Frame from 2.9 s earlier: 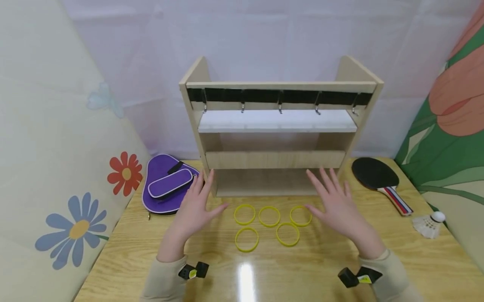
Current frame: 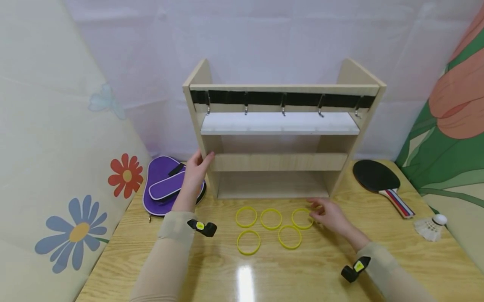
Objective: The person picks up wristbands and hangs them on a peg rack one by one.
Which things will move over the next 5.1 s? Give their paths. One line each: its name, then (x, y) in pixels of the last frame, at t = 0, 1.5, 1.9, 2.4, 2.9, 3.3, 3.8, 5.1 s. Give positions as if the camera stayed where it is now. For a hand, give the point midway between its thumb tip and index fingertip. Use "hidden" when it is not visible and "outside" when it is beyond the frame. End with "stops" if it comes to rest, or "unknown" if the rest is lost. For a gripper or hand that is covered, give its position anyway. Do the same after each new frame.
yellow wristband: (302, 218) (303, 218) (304, 219) (302, 213) (296, 206) (287, 203) (281, 192) (246, 156)
right hand: (292, 206) (292, 210) (294, 208) (294, 203) (288, 197) (279, 194) (274, 185) (244, 153)

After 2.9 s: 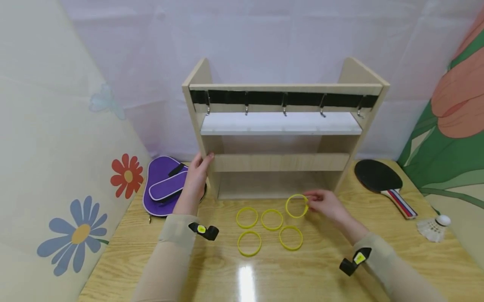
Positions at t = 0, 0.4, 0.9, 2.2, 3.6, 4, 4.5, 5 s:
yellow wristband: (297, 206) (288, 204) (282, 192) (247, 157) (219, 121) (218, 122) (215, 125) (213, 126)
right hand: (289, 198) (280, 195) (275, 186) (244, 153) (218, 127) (216, 128) (213, 132) (217, 148)

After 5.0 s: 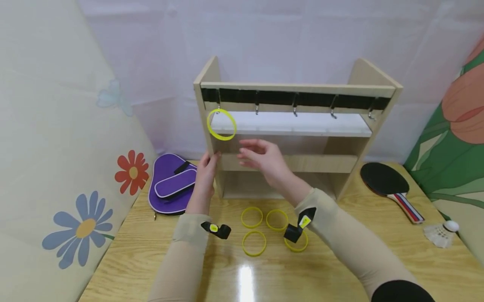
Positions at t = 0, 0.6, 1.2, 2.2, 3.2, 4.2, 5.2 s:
yellow wristband: (296, 240) (296, 240) (296, 240) (296, 240) (296, 239) (297, 233) (298, 224)
right hand: (225, 147) (248, 184) (275, 200) (287, 221) (285, 227) (289, 225) (292, 217)

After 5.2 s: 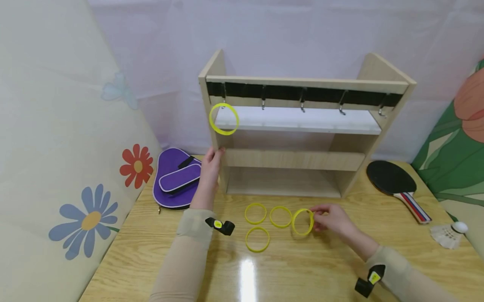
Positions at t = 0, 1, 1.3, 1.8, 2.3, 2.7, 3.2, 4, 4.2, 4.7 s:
yellow wristband: (302, 221) (299, 204) (296, 199) (290, 182) (289, 159) (282, 148) (271, 129) (268, 118) stops
right hand: (296, 214) (293, 197) (290, 193) (286, 180) (286, 158) (279, 147) (268, 132) (264, 126) stops

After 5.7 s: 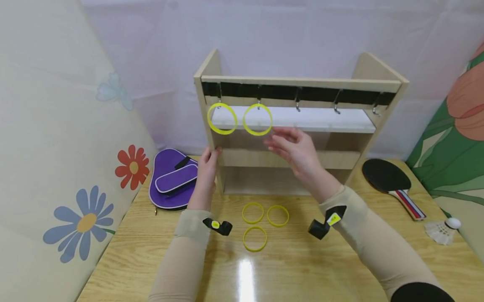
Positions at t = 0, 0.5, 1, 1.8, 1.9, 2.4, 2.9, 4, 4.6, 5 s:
yellow wristband: (278, 216) (278, 216) (278, 216) (278, 216) (278, 216) (278, 216) (278, 215) (280, 220) (282, 206) (282, 201)
right hand: (257, 133) (265, 152) (265, 175) (272, 197) (272, 199) (271, 206) (271, 209) (272, 209) (274, 198) (275, 194)

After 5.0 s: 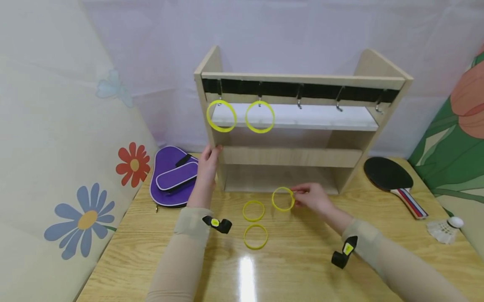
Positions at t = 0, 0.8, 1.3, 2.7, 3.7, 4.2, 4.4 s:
yellow wristband: (283, 199) (286, 197) (289, 188) (300, 150) (307, 118) stops
right hand: (276, 192) (279, 189) (284, 183) (294, 149) (303, 121) stops

